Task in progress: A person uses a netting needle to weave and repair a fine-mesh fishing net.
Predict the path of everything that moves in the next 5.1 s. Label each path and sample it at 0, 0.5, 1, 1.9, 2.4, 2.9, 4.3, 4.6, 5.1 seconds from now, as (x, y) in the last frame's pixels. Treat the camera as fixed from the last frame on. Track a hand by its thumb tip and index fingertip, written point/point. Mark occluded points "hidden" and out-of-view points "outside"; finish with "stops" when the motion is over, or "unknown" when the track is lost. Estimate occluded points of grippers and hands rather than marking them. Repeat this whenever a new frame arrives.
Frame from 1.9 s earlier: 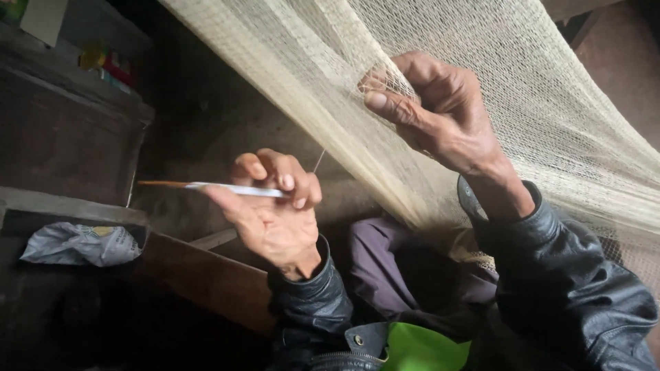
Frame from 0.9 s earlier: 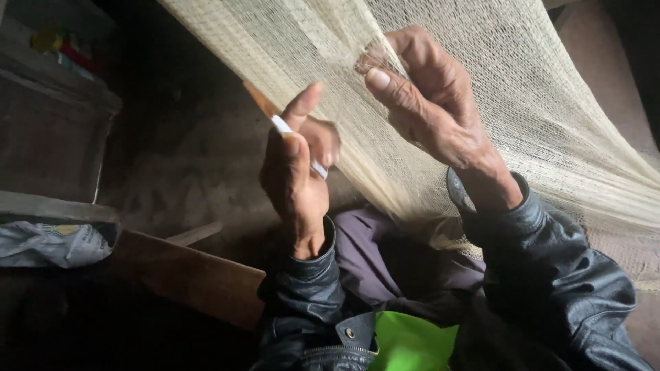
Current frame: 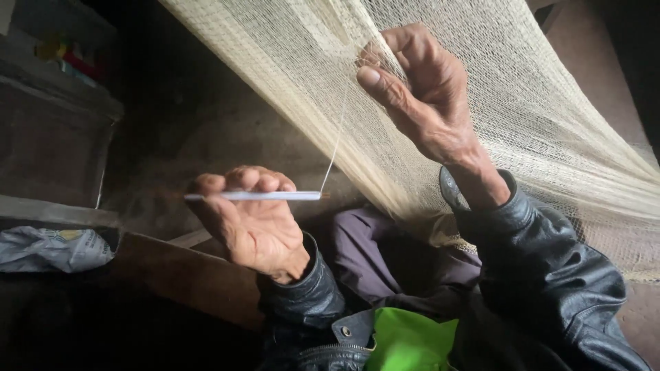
netting needle wound with white thread: (243, 196) (272, 207) (289, 209) (219, 176) (226, 214) (237, 200) (191, 219) (208, 193) (331, 122)
cream fine-mesh fishing net: (425, 103) (422, 109) (422, 112) (429, 117) (433, 119) (431, 112) (423, 109) (413, 103) (411, 106)
left hand: (216, 206)/(218, 185) (259, 226)/(258, 206) (273, 224)/(273, 208) (175, 221)/(164, 190) (152, 263)/(147, 237) (213, 209)/(227, 181) (166, 241)/(164, 205) (194, 204)/(197, 171) (336, 131)/(340, 112)
right hand: (364, 73)/(371, 66) (363, 76)/(357, 69) (368, 65)/(357, 74) (368, 67)/(359, 81) (375, 64)/(369, 82) (387, 47)/(369, 35) (397, 64)/(376, 51) (393, 66)/(372, 54) (386, 68)/(370, 55)

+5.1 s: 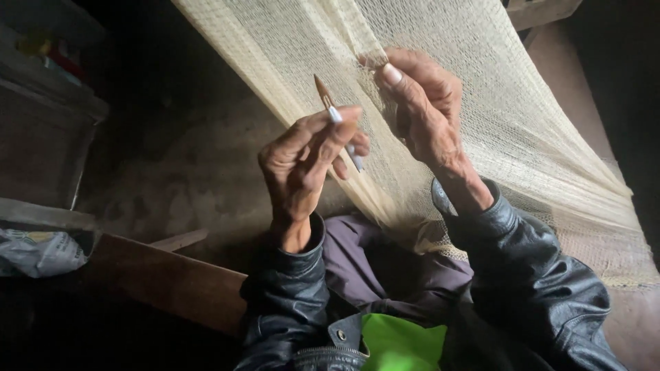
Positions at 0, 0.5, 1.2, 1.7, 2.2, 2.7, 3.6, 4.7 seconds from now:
netting needle wound with white thread: (339, 123) (325, 120) (340, 115) (336, 119) (220, 152) (225, 154) (233, 142) (346, 126)
cream fine-mesh fishing net: (415, 111) (418, 107) (418, 108) (417, 110) (422, 111) (409, 112) (401, 123) (420, 98)
left hand: (344, 132)/(348, 114) (328, 123)/(330, 110) (347, 122)/(346, 122) (338, 125)/(329, 127) (201, 157)/(202, 161) (192, 154)/(203, 155) (210, 147)/(211, 150) (348, 130)/(346, 116)
right hand: (392, 75)/(378, 62) (387, 78)/(376, 63) (380, 84)/(365, 64) (379, 84)/(361, 67) (388, 79)/(376, 62) (395, 69)/(376, 58) (406, 69)/(398, 50) (443, 39)/(427, 21)

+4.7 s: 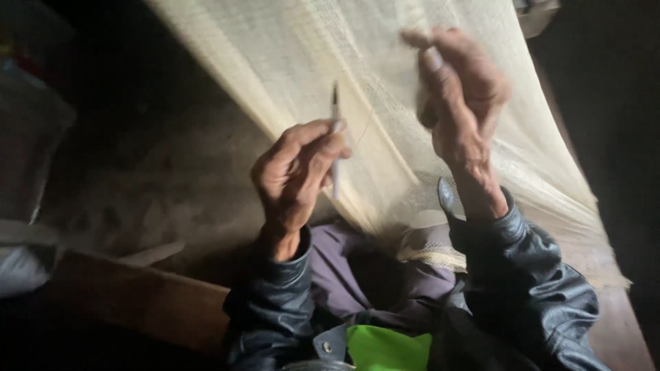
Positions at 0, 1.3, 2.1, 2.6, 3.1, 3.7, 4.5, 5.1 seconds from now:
netting needle wound with white thread: (335, 140) (342, 104) (302, 141) (298, 132) (301, 133) (292, 146) (291, 143) (309, 157)
left hand: (337, 144)/(334, 130) (336, 104)/(337, 96) (303, 142)/(297, 141) (298, 125)/(291, 130) (301, 128)/(297, 130) (290, 142)/(288, 142) (287, 140)/(291, 136) (287, 205)/(279, 146)
right hand: (429, 58)/(414, 41) (377, 103)/(366, 89) (376, 99)/(363, 81) (371, 102)/(361, 84) (370, 100)/(366, 78) (345, 115)/(356, 102) (332, 129)/(371, 96) (329, 129)/(316, 126)

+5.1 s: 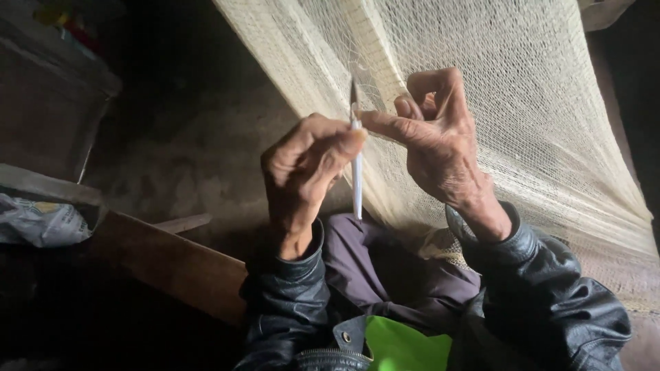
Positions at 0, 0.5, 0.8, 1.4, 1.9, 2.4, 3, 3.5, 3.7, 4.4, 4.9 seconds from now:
netting needle wound with white thread: (356, 146) (346, 127) (347, 123) (347, 112) (346, 83) (350, 61) (332, 68) (248, 62) (239, 162) (397, 236) (405, 238)
left hand: (327, 194)/(325, 132) (344, 117)/(342, 125) (348, 118)/(343, 126) (348, 111)/(344, 114) (354, 93)/(338, 80) (359, 38)/(335, 38) (316, 62)/(305, 20) (244, 148)/(251, 107) (162, 212)/(133, 190) (395, 206)/(396, 224) (400, 215)/(402, 205)
right hand: (373, 118)/(362, 114) (390, 101)/(357, 107) (390, 100)/(357, 106) (383, 103)/(358, 106) (384, 102)/(357, 104) (381, 97)/(353, 101) (385, 101)/(352, 107) (393, 97)/(361, 99) (390, 102)/(374, 100) (440, 81)/(436, 76) (458, 70)/(446, 70)

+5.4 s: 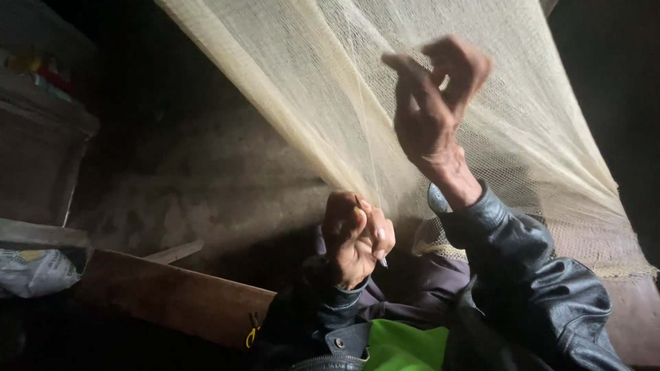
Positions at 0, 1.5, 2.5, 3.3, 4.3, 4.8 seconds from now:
netting needle wound with white thread: (372, 233) (371, 235) (371, 234) (348, 238) (349, 257) (348, 248)
cream fine-mesh fishing net: (418, 108) (422, 115) (424, 108) (419, 103) (406, 104) (402, 110)
left hand: (360, 215)/(364, 212) (355, 215)/(359, 215) (358, 217)/(361, 212) (335, 229)/(340, 223) (340, 246)/(346, 236) (337, 227)/(349, 226)
right hand: (399, 55)/(393, 59) (379, 61)/(387, 53) (376, 57)/(397, 59) (334, 177)/(323, 162) (309, 217)/(294, 189) (340, 183)/(306, 169)

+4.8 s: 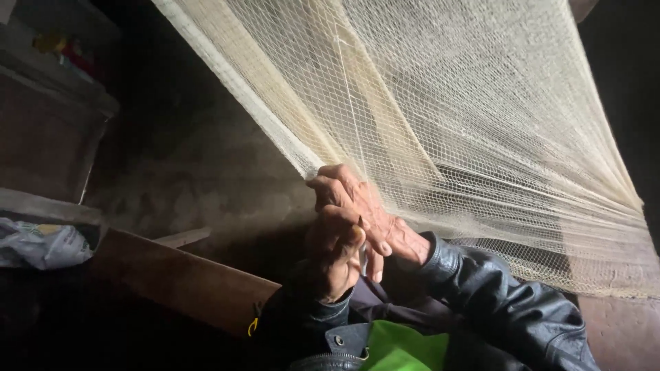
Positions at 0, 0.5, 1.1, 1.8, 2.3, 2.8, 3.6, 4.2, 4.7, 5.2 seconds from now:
netting needle wound with white thread: (362, 250) (379, 238) (415, 180) (444, 164) (453, 149) (458, 150) (457, 148) (451, 150) (447, 158) (442, 204)
left hand: (351, 228)/(364, 228) (353, 234)/(356, 223) (414, 148)/(424, 150) (449, 129)/(457, 138) (460, 112)/(468, 115) (463, 115)/(470, 122) (462, 114)/(468, 121) (456, 116)/(463, 121) (450, 125)/(460, 132) (447, 173)/(455, 185)
right hand: (358, 182)/(323, 167) (327, 162)/(384, 205) (332, 175)/(389, 148) (345, 169)/(346, 127) (334, 170)/(323, 135) (329, 184)/(321, 139) (329, 174)/(317, 143) (330, 180)/(326, 143) (346, 184)/(347, 143) (350, 180)/(344, 139)

